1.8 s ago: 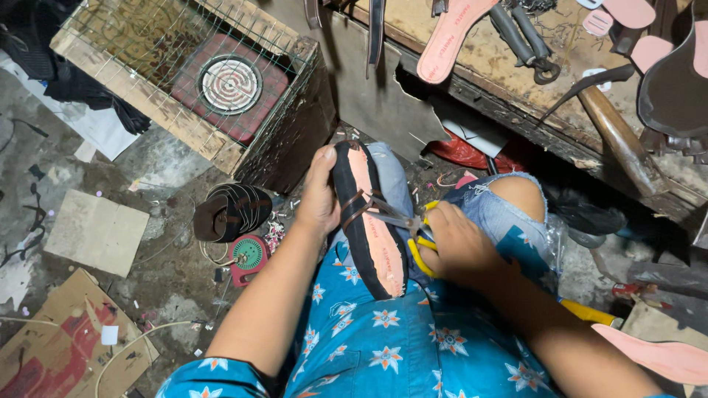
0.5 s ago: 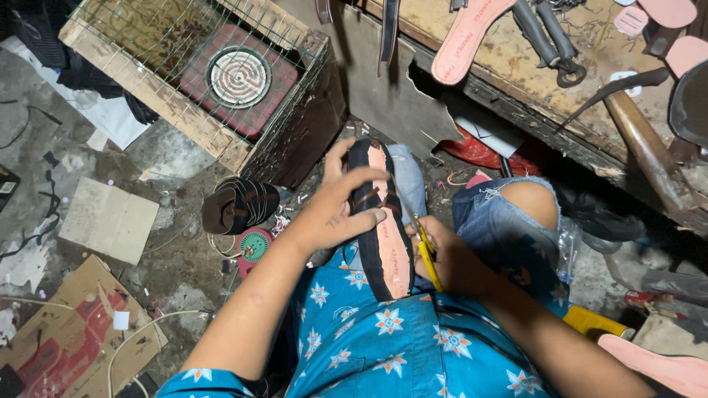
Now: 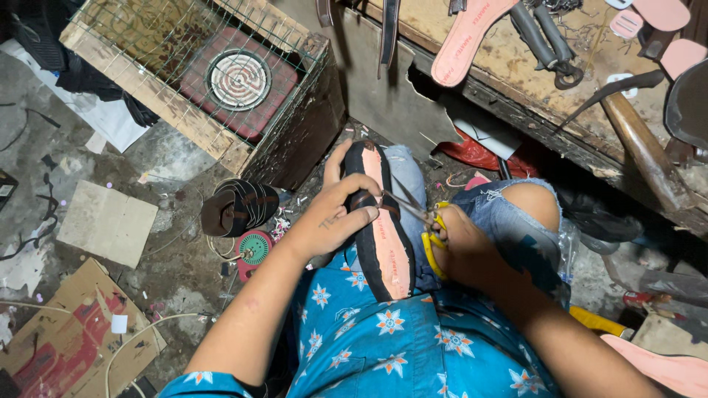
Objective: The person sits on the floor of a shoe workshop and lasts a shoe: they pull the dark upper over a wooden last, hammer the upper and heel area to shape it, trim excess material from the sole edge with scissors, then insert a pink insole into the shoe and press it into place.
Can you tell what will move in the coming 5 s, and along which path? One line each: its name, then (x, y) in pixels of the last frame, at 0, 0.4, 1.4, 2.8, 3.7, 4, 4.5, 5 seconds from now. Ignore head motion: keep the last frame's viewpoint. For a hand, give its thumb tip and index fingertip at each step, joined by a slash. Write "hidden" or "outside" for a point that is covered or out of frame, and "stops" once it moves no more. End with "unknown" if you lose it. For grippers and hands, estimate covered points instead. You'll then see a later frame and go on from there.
black strap shoe on a wooden last: (379, 221) (379, 221) (383, 221) (463, 211) (458, 203) (454, 204) (460, 206) (458, 193)
yellow-handled scissors: (427, 223) (429, 229) (407, 190) outside outside stops
wooden-handled hammer: (636, 137) (636, 137) (636, 137) (636, 137) (489, 244) (533, 254) (502, 224) (513, 220)
left hand: (373, 217)/(378, 200) (373, 216)/(376, 208) (383, 215)/(352, 148) (420, 218)/(406, 172) (413, 192)/(407, 171) (412, 193)/(406, 171) (414, 195)/(408, 173) (419, 154)/(413, 151)
right hand: (435, 235)/(440, 225) (433, 246)/(438, 231) (397, 207)/(402, 189) outside (497, 268)/(506, 226) (505, 271)/(510, 234) (505, 257)/(517, 216) (506, 251)/(525, 213)

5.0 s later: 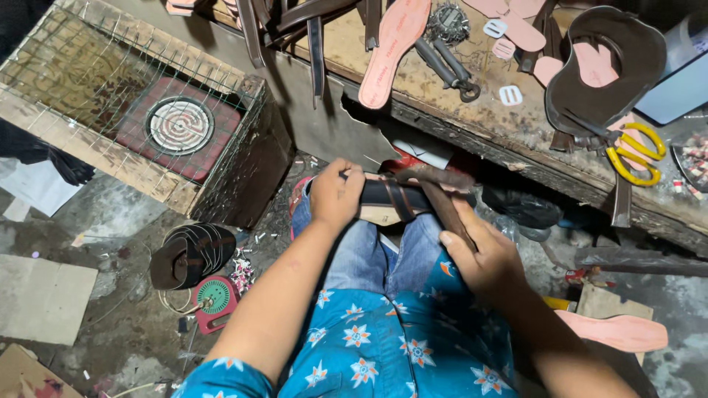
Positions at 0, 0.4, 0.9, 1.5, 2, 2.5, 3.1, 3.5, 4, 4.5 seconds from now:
black strap shoe on a wooden last: (400, 199) (397, 193) (401, 222) (411, 214) (384, 198) (379, 199) (404, 171) (405, 202) (399, 202) (419, 198)
wooden-handled hammer: (445, 210) (427, 213) (454, 202) (514, 210) (523, 194) (512, 124) stops
left hand: (360, 169)/(355, 168) (360, 159)/(356, 167) (378, 254)/(369, 215) (405, 248)/(413, 191) (368, 200)/(403, 197) (344, 190)/(401, 197) (391, 195)/(414, 165) (375, 177)/(346, 121) (329, 152)/(339, 147) (323, 173)/(327, 155)
right hand: (449, 242)/(457, 206) (435, 241)/(443, 216) (465, 242)/(466, 197) (510, 231)/(524, 202) (519, 223)/(543, 187) (510, 149)/(526, 121) (421, 271)/(420, 196) (431, 241)/(483, 197) (437, 262)/(461, 207) (496, 234)/(481, 214)

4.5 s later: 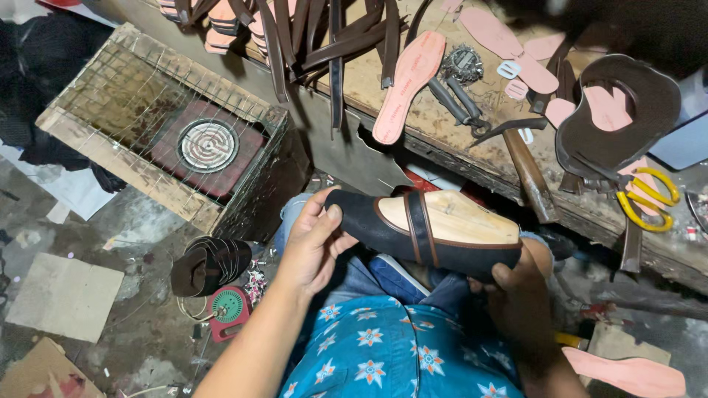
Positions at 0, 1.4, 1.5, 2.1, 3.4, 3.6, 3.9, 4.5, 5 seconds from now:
black strap shoe on a wooden last: (426, 232) (379, 178) (383, 116) outside outside stops
bare wooden shoe last: hidden outside outside outside outside outside (355, 244) (414, 250) (423, 233)
left hand: (335, 208)/(341, 189) (321, 200)/(330, 203) (334, 208)/(336, 205) (347, 215)/(346, 206) (351, 221)/(345, 207) (351, 219)/(350, 208) (345, 252)/(366, 230) (368, 257)/(396, 221) (378, 241)/(403, 210)
right hand: (499, 273)/(486, 252) (416, 232)/(423, 163) (426, 178)/(441, 97) outside outside (337, 79)/outside (369, 302)/(370, 263) (436, 260)/(447, 233) (465, 254)/(482, 233)

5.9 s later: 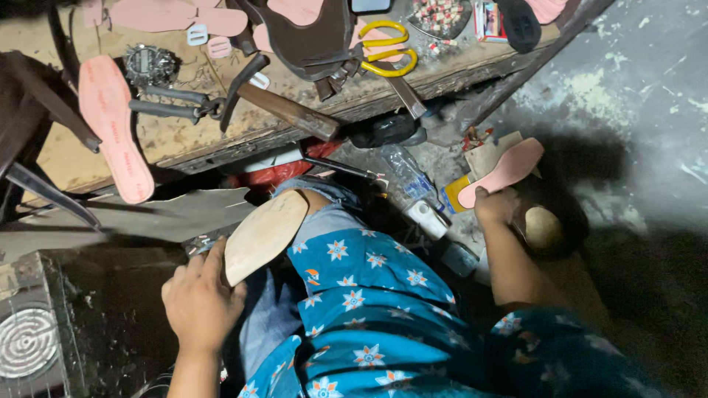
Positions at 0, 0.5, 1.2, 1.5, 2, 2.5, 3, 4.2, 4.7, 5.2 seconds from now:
bare wooden shoe last: (263, 237) (265, 237) (259, 251) (252, 257) (251, 259) (238, 258) (229, 255) (216, 258) (201, 275) (199, 277)
pink insole: (502, 174) (508, 171) (506, 177) (524, 174) (378, 191) (278, 266) (233, 260) (225, 275) (213, 298) (208, 298)
left hand: (240, 287)/(221, 238) (243, 284)/(223, 238) (253, 300)/(219, 264) (253, 309)/(214, 271) (234, 309)/(200, 280) (223, 302)/(191, 271) (225, 308)/(194, 269) (183, 329)/(176, 304) (181, 345)/(171, 317) (175, 342)/(170, 314)
right hand: (476, 181)/(510, 183) (461, 184)/(465, 192) (459, 191)/(465, 205) (492, 173)/(475, 178) (376, 169)/(392, 132) (300, 283)/(273, 246) (252, 287)/(210, 257) (284, 215)/(285, 192) (259, 259)/(260, 247) (257, 250)/(259, 243)

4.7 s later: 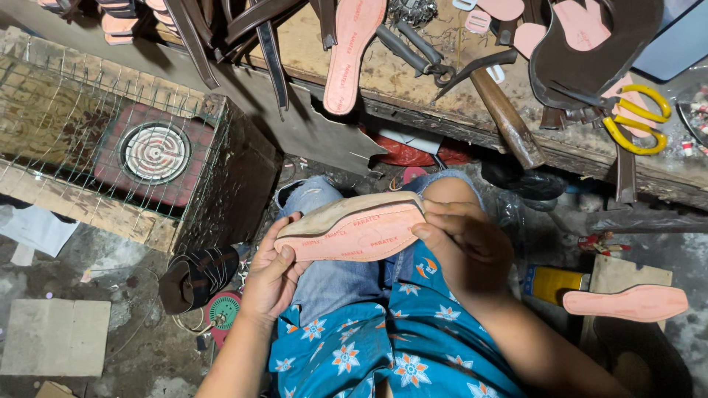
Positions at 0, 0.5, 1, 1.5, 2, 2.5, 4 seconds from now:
bare wooden shoe last: (348, 208) (347, 208) (393, 197) (386, 219) (384, 220) (380, 220) (386, 199)
pink insole: (354, 235) (352, 233) (396, 214) (394, 207) (393, 208) (385, 212) (389, 216)
left hand: (288, 247)/(289, 218) (288, 242)/(292, 217) (342, 212)/(339, 200) (346, 232)/(338, 193) (349, 240)/(338, 194) (348, 242)/(342, 202) (343, 243)/(338, 207)
right hand: (419, 233)/(428, 225) (422, 225)/(430, 221) (448, 209)/(454, 187) (381, 238)/(371, 195) (381, 238)/(371, 198) (382, 229)/(374, 185) (494, 33)/(485, 30)

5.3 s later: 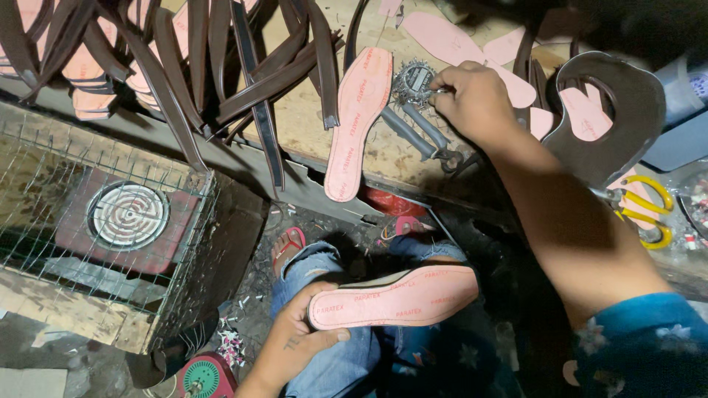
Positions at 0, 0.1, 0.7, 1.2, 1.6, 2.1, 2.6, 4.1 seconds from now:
right hand: (437, 100)/(434, 85) (441, 100)/(437, 88) (462, 85)/(466, 79) (491, 119)/(484, 109) (496, 118)/(489, 110) (490, 123)/(483, 123) (479, 137)/(480, 130) (489, 105)/(493, 103)

